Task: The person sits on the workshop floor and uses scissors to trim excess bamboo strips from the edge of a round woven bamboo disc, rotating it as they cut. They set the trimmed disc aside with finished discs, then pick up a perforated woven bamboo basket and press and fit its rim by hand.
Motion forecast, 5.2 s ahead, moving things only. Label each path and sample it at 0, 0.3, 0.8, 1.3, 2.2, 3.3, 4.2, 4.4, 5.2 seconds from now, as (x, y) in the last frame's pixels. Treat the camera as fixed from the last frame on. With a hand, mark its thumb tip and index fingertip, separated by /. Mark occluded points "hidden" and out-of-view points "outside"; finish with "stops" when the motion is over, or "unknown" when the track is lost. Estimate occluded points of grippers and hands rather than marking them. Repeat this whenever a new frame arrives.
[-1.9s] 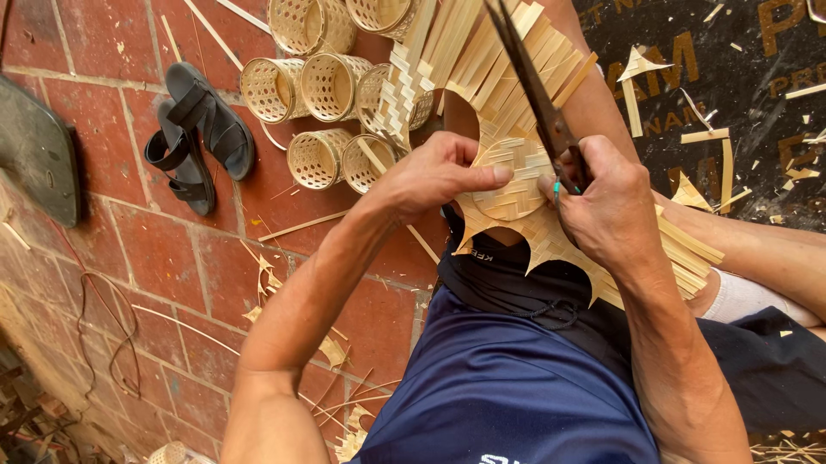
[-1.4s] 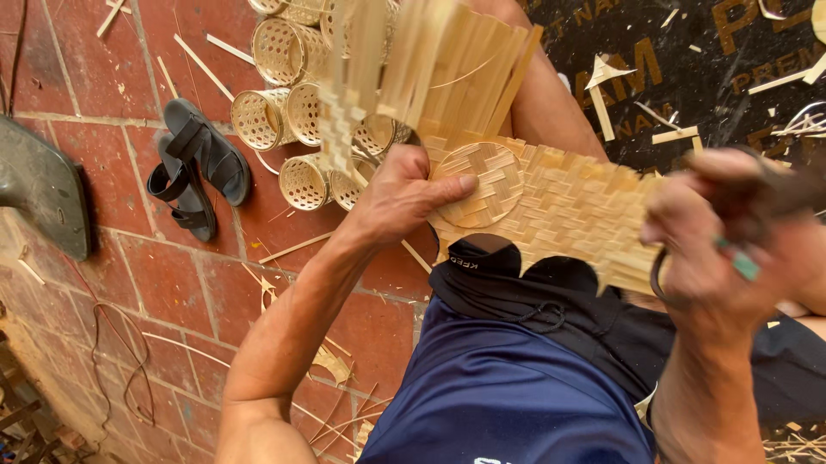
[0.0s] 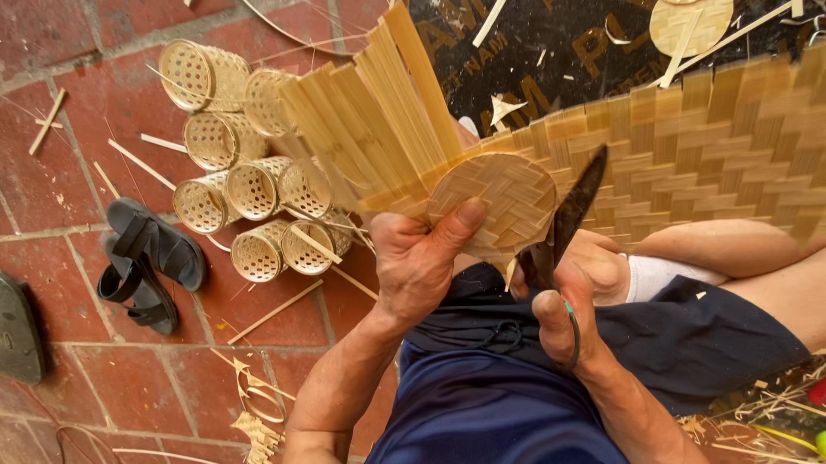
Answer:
large black scissors: (549, 251) (544, 253) (537, 256) (536, 257) (569, 298) (587, 298) (618, 301) (634, 282) (630, 275)
round woven bamboo template disc: (493, 204) (486, 212) (471, 217) (465, 217) (496, 265) (515, 276) (530, 300) (536, 285) (482, 196)
fringed woven bamboo sheet with round cutouts: (407, 155) (390, 158) (369, 160) (361, 154) (421, 180) (475, 167) (522, 178) (532, 141) (419, 64)
left hand: (474, 214)/(485, 195) (466, 220)/(480, 203) (453, 223)/(465, 206) (448, 222)/(460, 205) (482, 263)/(496, 253) (501, 272)/(471, 290) (524, 298)/(444, 280) (536, 280)/(455, 268) (471, 192)/(428, 209)
right hand: (554, 305)/(522, 285) (544, 311)/(516, 291) (540, 312)/(510, 282) (526, 315)/(506, 281) (623, 376)/(538, 322) (583, 353)/(585, 333) (626, 339)/(610, 281) (638, 323)/(609, 269) (630, 322)/(595, 278)

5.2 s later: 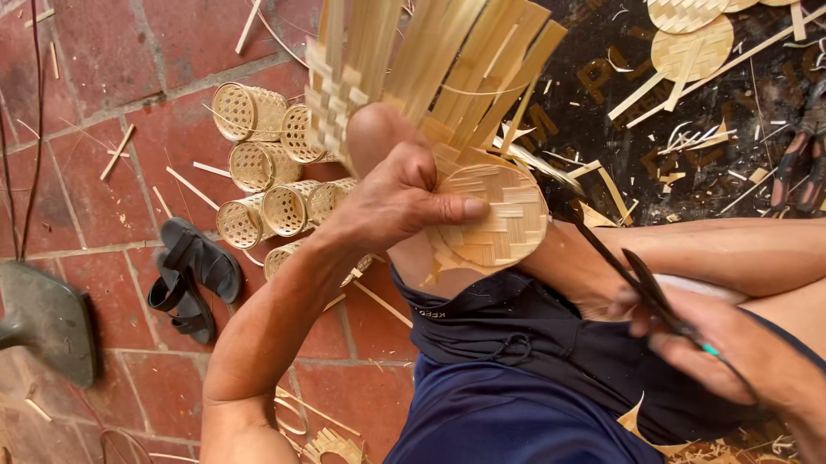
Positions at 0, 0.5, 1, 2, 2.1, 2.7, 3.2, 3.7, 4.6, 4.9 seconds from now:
large black scissors: (649, 294) (525, 238) (632, 161) (755, 241) (753, 238) (607, 235) (647, 232) (638, 249) (640, 257) (639, 260)
round woven bamboo template disc: (492, 214) (474, 241) (513, 238) (575, 183) (577, 182) (563, 163) (609, 178) (599, 188) (590, 214) (585, 224)
fringed woven bamboo sheet with round cutouts: (432, 97) (424, 124) (506, 121) (696, 124) (696, 115) (689, 92) (758, 116) (789, 143) (817, 201) outside
left hand: (481, 210)/(441, 226) (466, 237)/(466, 238) (509, 237)/(469, 238) (574, 203)/(577, 171) (582, 188)/(584, 173) (566, 164)/(560, 134) (619, 184)/(611, 155) (605, 195)/(604, 169) (601, 226)/(608, 210) (591, 240)/(601, 213)
right hand: (651, 342)/(613, 297) (503, 278)/(512, 289) (548, 239)/(563, 200) (607, 205)/(637, 187) (608, 200)/(630, 190) (569, 267)/(584, 224) (595, 260)/(599, 231) (589, 292)/(590, 261) (605, 314)/(595, 283) (613, 321)/(617, 301)

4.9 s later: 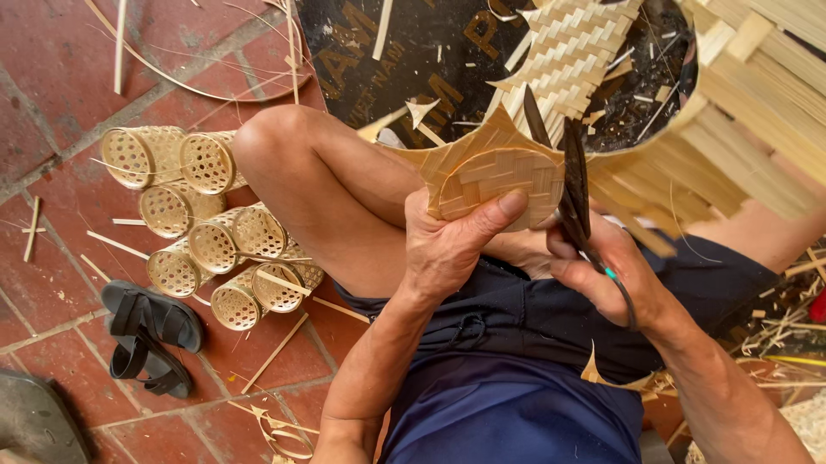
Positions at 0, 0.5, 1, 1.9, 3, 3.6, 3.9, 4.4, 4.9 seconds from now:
large black scissors: (574, 206) (572, 223) (570, 232) (578, 248) (581, 236) (634, 166) (661, 208) (583, 206) (569, 201)
round woven bamboo template disc: (501, 188) (490, 202) (489, 218) (486, 246) (441, 229) (493, 211) (512, 182) (459, 158) (497, 189)
fringed woven bamboo sheet with round cutouts: (729, 129) (724, 143) (690, 105) (651, 150) (544, 147) (624, 123) stops
round woven bamboo disc: hidden hidden hidden hidden hidden (504, 203) (521, 174) (465, 148) (501, 182)
left hand: (510, 203)/(514, 172) (501, 217)/(508, 187) (499, 234)/(513, 208) (493, 264)/(502, 246) (448, 247)/(459, 224) (482, 231)/(503, 196) (512, 192)/(517, 170) (458, 158)/(455, 136) (503, 192)/(512, 169)
right hand: (564, 273)/(563, 252) (574, 274)/(554, 235) (576, 285)/(557, 253) (586, 285)/(560, 239) (615, 275)/(591, 216) (527, 217)/(550, 188) (540, 197)/(554, 198) (541, 239)/(540, 195) (537, 254)/(545, 241)

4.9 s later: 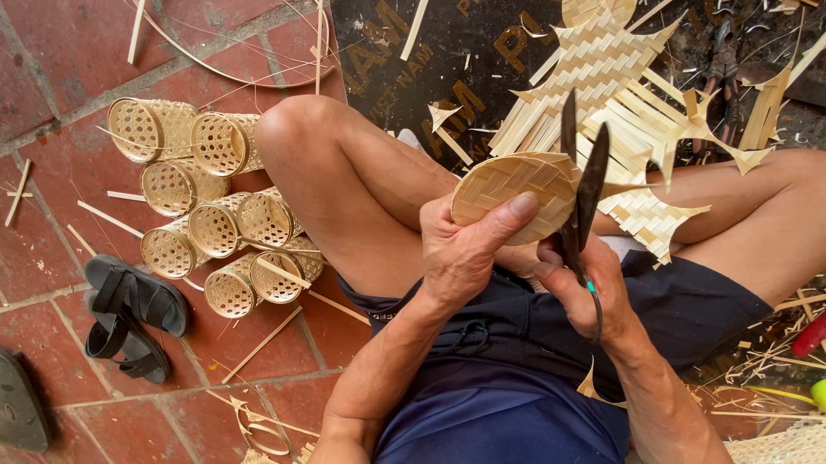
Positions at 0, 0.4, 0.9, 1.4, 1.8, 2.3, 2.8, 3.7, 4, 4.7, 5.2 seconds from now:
large black scissors: (577, 219) (579, 230) (578, 244) (582, 249) (587, 258) (590, 261) (602, 269) (659, 225) (632, 188) (756, 173) (710, 137)
round woven bamboo template disc: (514, 200) (513, 210) (516, 219) (517, 223) (520, 232) (517, 246) (518, 257) (519, 254) (539, 220) (576, 160) (581, 142)
round woven bamboo disc: (519, 193) (523, 203) (529, 213) (528, 218) (527, 228) (524, 243) (524, 256) (526, 251) (545, 217) (587, 150) (592, 132)
left hand: (521, 203)/(530, 182) (523, 218)/(532, 191) (527, 222)/(537, 200) (528, 229)/(537, 206) (533, 243)/(543, 215) (531, 258)/(542, 232) (531, 269)/(545, 249) (534, 266)/(544, 246) (521, 216)/(539, 216) (535, 128)/(544, 138) (551, 111)/(553, 115)
right hand: (541, 268)/(549, 257) (554, 285)/(554, 258) (548, 294)/(543, 241) (552, 301)/(547, 255) (562, 301)/(565, 274) (588, 306)/(570, 253) (594, 303)/(584, 262) (633, 265)/(632, 225) (579, 229)/(595, 201) (661, 178)/(659, 173) (609, 161)/(629, 148)

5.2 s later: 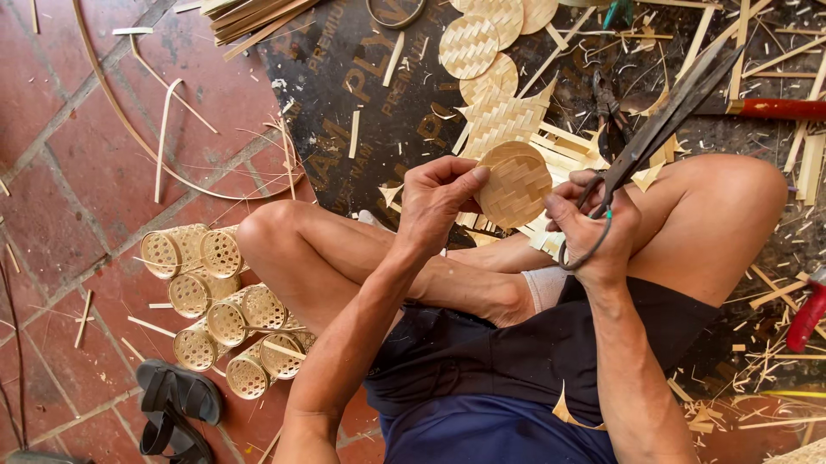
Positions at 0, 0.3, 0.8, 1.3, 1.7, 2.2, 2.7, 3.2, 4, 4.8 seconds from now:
large black scissors: (629, 160) (677, 172) (813, 292) (799, 284) (780, 260) (499, 210) (413, 224) (637, 188) (525, 215) (588, 213)
round woven bamboo template disc: (519, 187) (551, 194) (685, 262) (668, 259) (664, 237) (421, 287) (377, 296) (518, 225) (464, 268) (459, 255)
oblong woven bamboo piece with fringe: (501, 129) (501, 129) (506, 147) (478, 174) (368, 146) (338, 296) (376, 327) (397, 249) (418, 226) (409, 214)
round woven bamboo disc: (510, 183) (487, 102) (434, 39) stops
left hand: (481, 169)/(488, 170) (449, 94)/(458, 92) (502, 136)/(506, 110) (502, 127)/(509, 107) (364, 109)/(346, 116) (335, 356)/(315, 333) (362, 344)/(379, 312) (399, 279)/(417, 260) (440, 276)/(452, 248) (433, 269)/(436, 237)
right hand: (549, 197)/(565, 182) (587, 207)/(595, 189) (713, 289)/(726, 284) (699, 282)/(715, 279) (699, 258)/(713, 249) (460, 270)/(454, 250) (401, 277)/(401, 262) (552, 226)/(562, 200) (496, 252)/(510, 229) (509, 263)/(529, 225)

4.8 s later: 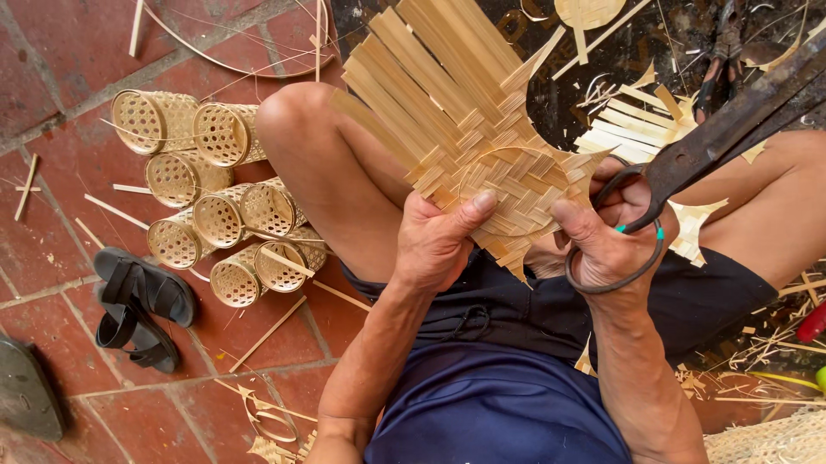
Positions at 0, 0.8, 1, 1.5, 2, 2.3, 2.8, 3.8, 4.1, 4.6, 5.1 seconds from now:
large black scissors: (678, 168) (708, 206) (706, 210) (602, 200) (586, 213) (580, 220) (570, 237) (568, 239) (566, 242) (568, 245) (562, 249)
round woven bamboo template disc: (511, 191) (542, 191) (537, 187) (509, 128) (530, 156) (522, 170) (508, 192) (503, 219) (497, 226) (493, 236) (487, 243)
oblong woven bamboo piece with fringe: (471, 129) (500, 119) (499, 113) (442, 49) (468, 69) (469, 84) (459, 113) (498, 138) (507, 148) (519, 159) (533, 167)
left hand: (482, 199)/(489, 165) (535, 200)/(536, 168) (527, 196)/(530, 163) (498, 140)/(488, 95) (521, 168)/(514, 125) (515, 181)/(511, 144) (501, 200)/(502, 169) (500, 220)/(512, 196) (497, 227)/(509, 203) (496, 235)/(510, 215) (493, 243)/(504, 230)
right hand: (568, 209)/(593, 171) (586, 209)/(633, 184) (581, 212)/(632, 188) (570, 264)/(572, 171) (556, 265)/(543, 224) (568, 266)/(540, 242) (557, 280)/(542, 251) (554, 279)/(549, 248) (558, 285)/(553, 255) stops

